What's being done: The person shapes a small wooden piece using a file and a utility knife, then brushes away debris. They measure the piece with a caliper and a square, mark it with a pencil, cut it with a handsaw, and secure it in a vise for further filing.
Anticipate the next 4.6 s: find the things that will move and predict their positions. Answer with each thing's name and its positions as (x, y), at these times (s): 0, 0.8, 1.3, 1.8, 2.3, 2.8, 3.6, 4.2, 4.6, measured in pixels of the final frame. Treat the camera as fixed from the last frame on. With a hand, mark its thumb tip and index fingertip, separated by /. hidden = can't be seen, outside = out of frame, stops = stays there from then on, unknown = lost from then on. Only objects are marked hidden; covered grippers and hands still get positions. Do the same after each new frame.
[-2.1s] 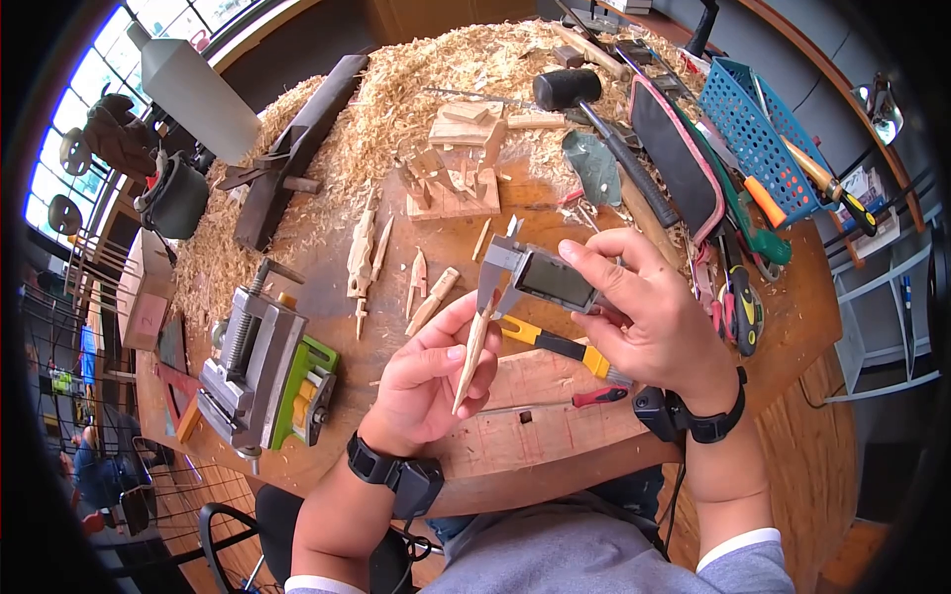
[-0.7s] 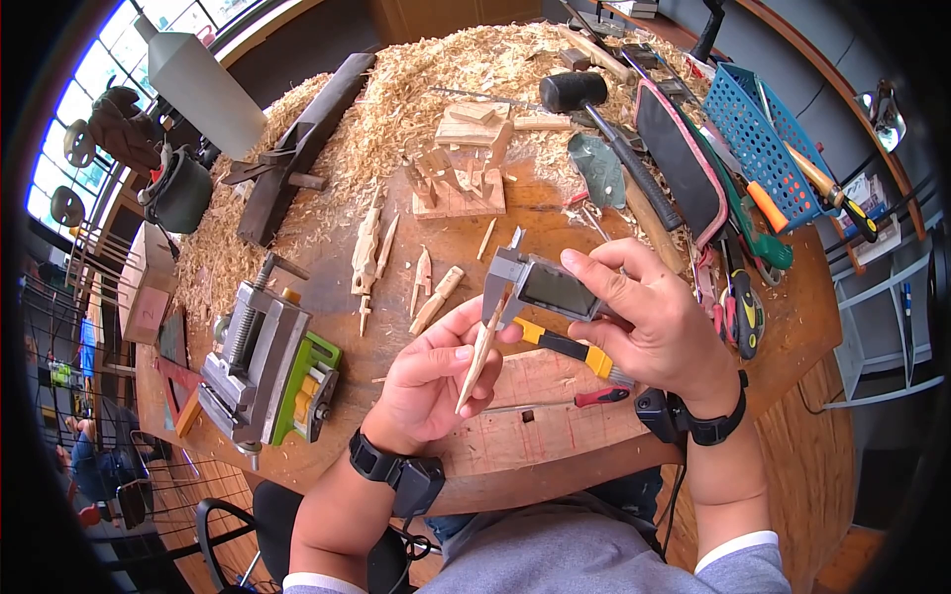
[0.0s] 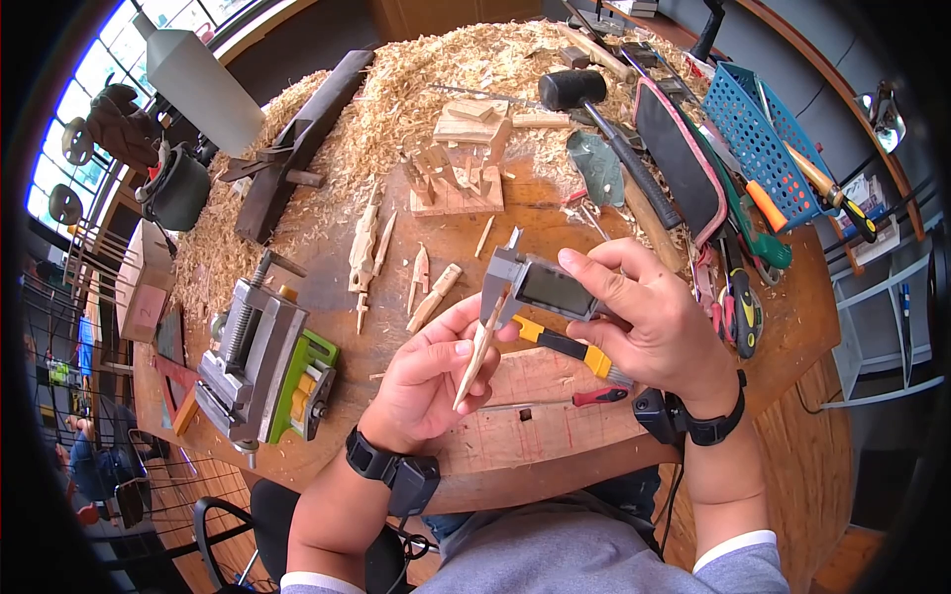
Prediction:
digital caliper: (548, 287) (547, 294) (538, 313) (538, 313) (532, 323) (540, 310) (555, 284) (550, 298) (554, 288)
right hand: (577, 329)/(560, 255) (572, 337)/(563, 259) (565, 356)/(549, 279) (566, 355)/(547, 280) (563, 363)/(543, 291) (567, 352)/(550, 275) (579, 330)/(572, 253) (576, 340)/(566, 265) (579, 332)/(571, 255)

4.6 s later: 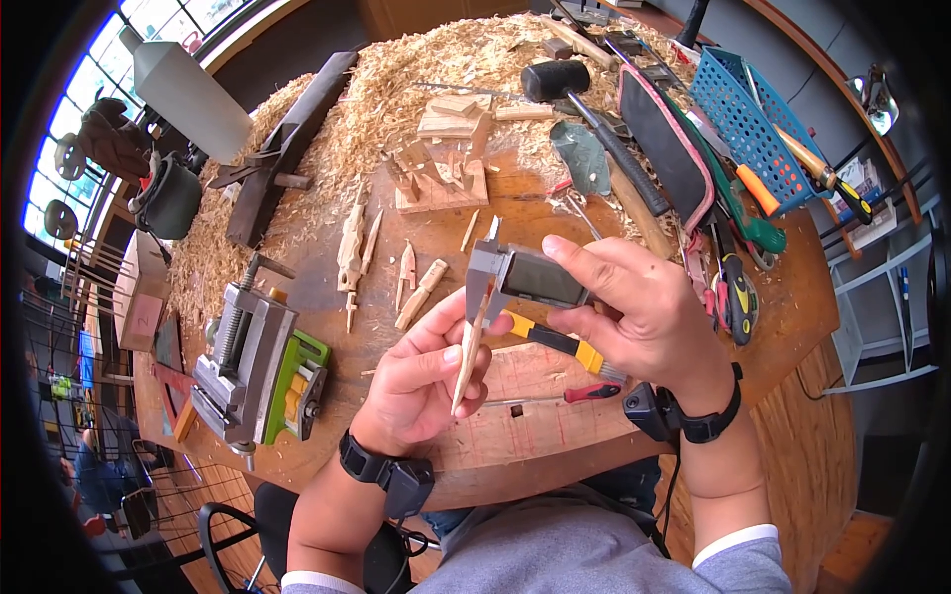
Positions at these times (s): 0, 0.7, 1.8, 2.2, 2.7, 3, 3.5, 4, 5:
digital caliper: (533, 278) (539, 280) (550, 260) (542, 269) (548, 278) (547, 271) (554, 261) (555, 258) (540, 279)
tapered wooden piece: (471, 350) (472, 353) (466, 346) (468, 348) (505, 374) (501, 356) (478, 350) (476, 348) (469, 346)
left hand: (454, 351)/(480, 282) (457, 351)/(485, 285) (475, 362)/(449, 329) (469, 371)/(438, 346) (465, 376)/(472, 354) (479, 373)/(504, 318) (459, 359)/(491, 302) (458, 356)/(490, 300) (449, 352)/(481, 303)
right hand: (561, 322)/(548, 243) (566, 324)/(554, 247) (562, 311)/(564, 236) (541, 334)/(543, 247) (548, 357)/(535, 267) (555, 333)/(544, 256) (571, 309)/(563, 232) (573, 305)/(564, 230) (558, 324)/(546, 244)

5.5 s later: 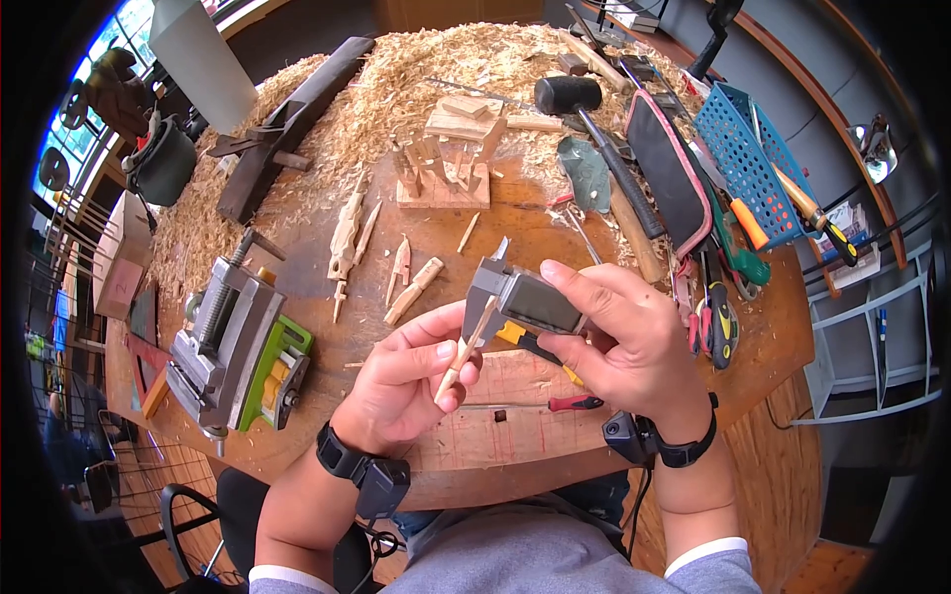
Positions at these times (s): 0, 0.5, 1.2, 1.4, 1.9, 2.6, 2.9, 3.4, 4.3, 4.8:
digital caliper: (533, 301) (525, 304) (505, 313) (500, 313) (500, 311) (505, 303) (517, 291) (530, 279) (749, 265) (770, 324)
tapered wooden piece: (467, 349) (461, 349) (448, 347) (445, 345) (443, 345) (441, 344) (442, 340) (446, 340) (457, 341) (438, 325)
left hand: (445, 348)/(479, 307) (440, 340)/(471, 300) (433, 324)/(463, 321) (432, 321)/(460, 315) (430, 323)/(451, 322) (426, 326)/(458, 302) (427, 324)/(457, 308) (429, 324)/(463, 312) (426, 342)/(476, 322) (414, 321)/(465, 298)
right hand: (553, 345)/(546, 265) (543, 353)/(537, 269) (523, 358)/(516, 277) (522, 359)/(513, 277) (519, 355)/(513, 277) (522, 349)/(519, 270) (529, 338)/(526, 260) (540, 327)/(545, 249) (745, 331)/(766, 265) (763, 350)/(773, 323)

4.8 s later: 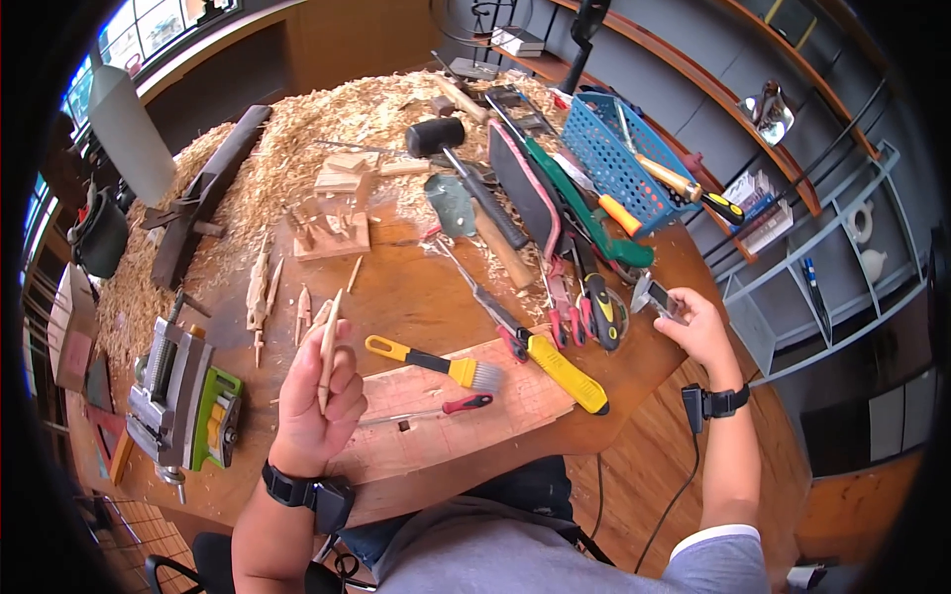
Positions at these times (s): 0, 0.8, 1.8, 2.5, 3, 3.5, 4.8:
tapered wooden piece: (328, 349) (350, 367) (358, 428) (354, 416) stops
left hand: (306, 346)/(344, 324) (332, 379)/(348, 364) (334, 424)/(350, 417) (308, 570)/(295, 519) unknown
right hand: (658, 324)/(663, 297) (650, 308)/(642, 285) (552, 382)/(543, 331) (564, 371)/(561, 329) unknown

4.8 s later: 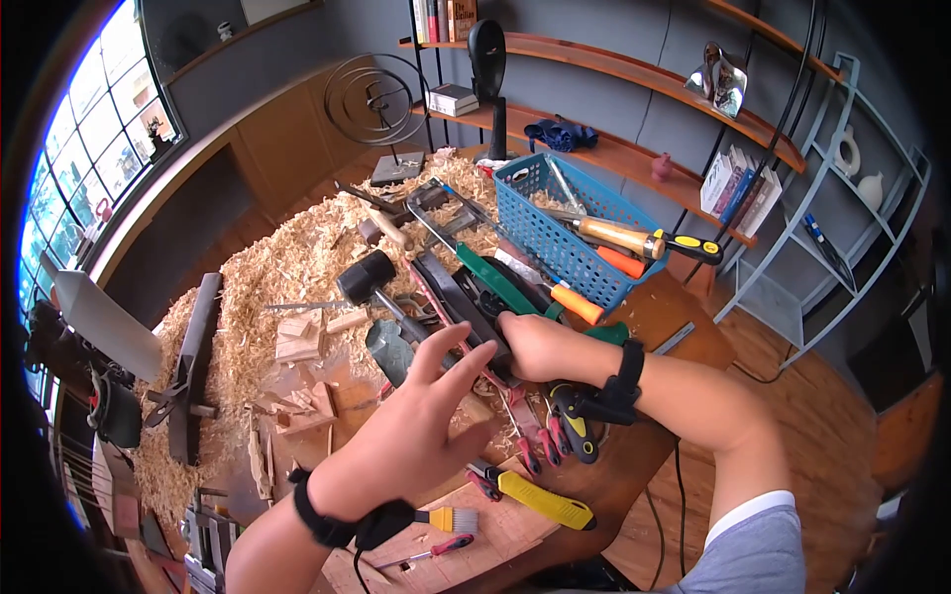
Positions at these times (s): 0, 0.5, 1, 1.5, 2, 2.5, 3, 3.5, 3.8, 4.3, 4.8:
steel try square: hidden (478, 306) (550, 313) (460, 337) (333, 505) (336, 509) (359, 529) (413, 536) (425, 537) (397, 458) (385, 518)
yellow and black brush: (431, 518) (431, 518) (431, 518) (431, 518) (431, 518) (411, 510) (400, 500) stops
small file with red and black handle: (426, 554) (426, 554) (426, 554) (426, 554) (426, 554) (397, 546) (399, 500) (344, 472) stops
black tool pouch with pink trim: (453, 312) (428, 318) (432, 321) (449, 324) stops
left hand: (488, 431)/(491, 363) (475, 393)/(469, 373) (473, 394)/(464, 378) (353, 481)/(349, 458) (334, 565)/(328, 544) (337, 573)/(329, 566) (332, 572)/(326, 566) (330, 567)/(322, 560) (329, 564)/(322, 558) (335, 576)/(327, 570) (350, 582)/(341, 577)
right hand: (506, 359)/(506, 338) (510, 331)/(498, 337) (579, 337)/(548, 337) (539, 415)/(517, 386) (426, 572)/(403, 545) (403, 561)/(402, 547) (457, 584)/(457, 556) (503, 579)/(504, 558) (510, 575)/(510, 554) (489, 576)/(491, 547) (373, 571)/(375, 565)

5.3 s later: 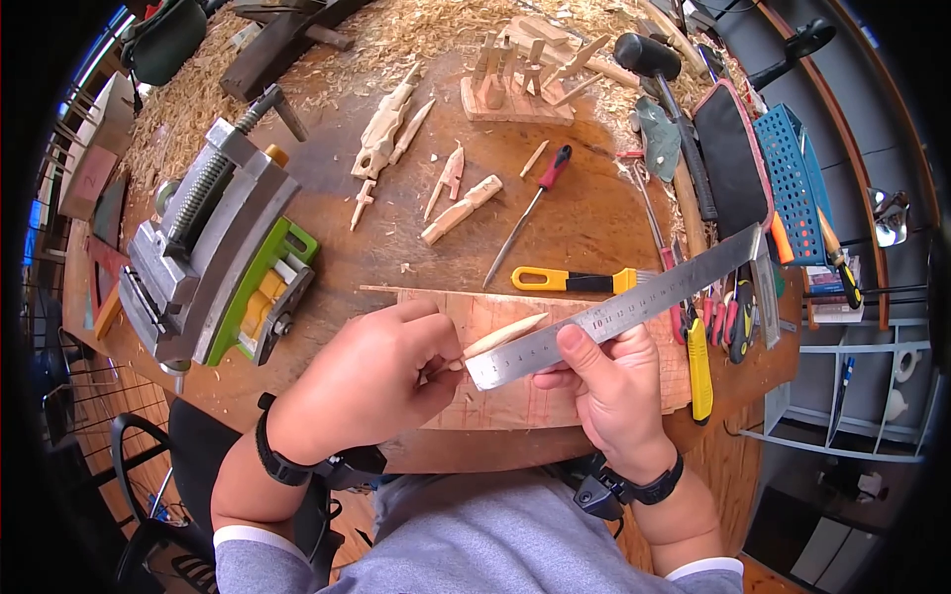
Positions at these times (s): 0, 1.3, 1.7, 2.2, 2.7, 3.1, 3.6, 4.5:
steel try square: (646, 300) (635, 297) (629, 311) (592, 329) (583, 335) stops
left hand: (451, 379)/(441, 366) (462, 376)/(473, 372) unknown
right hand: (570, 326)/(561, 329) (577, 325)/(551, 338) (581, 332)/(543, 359) (572, 362)/(551, 336) (573, 366)/(555, 345) stops

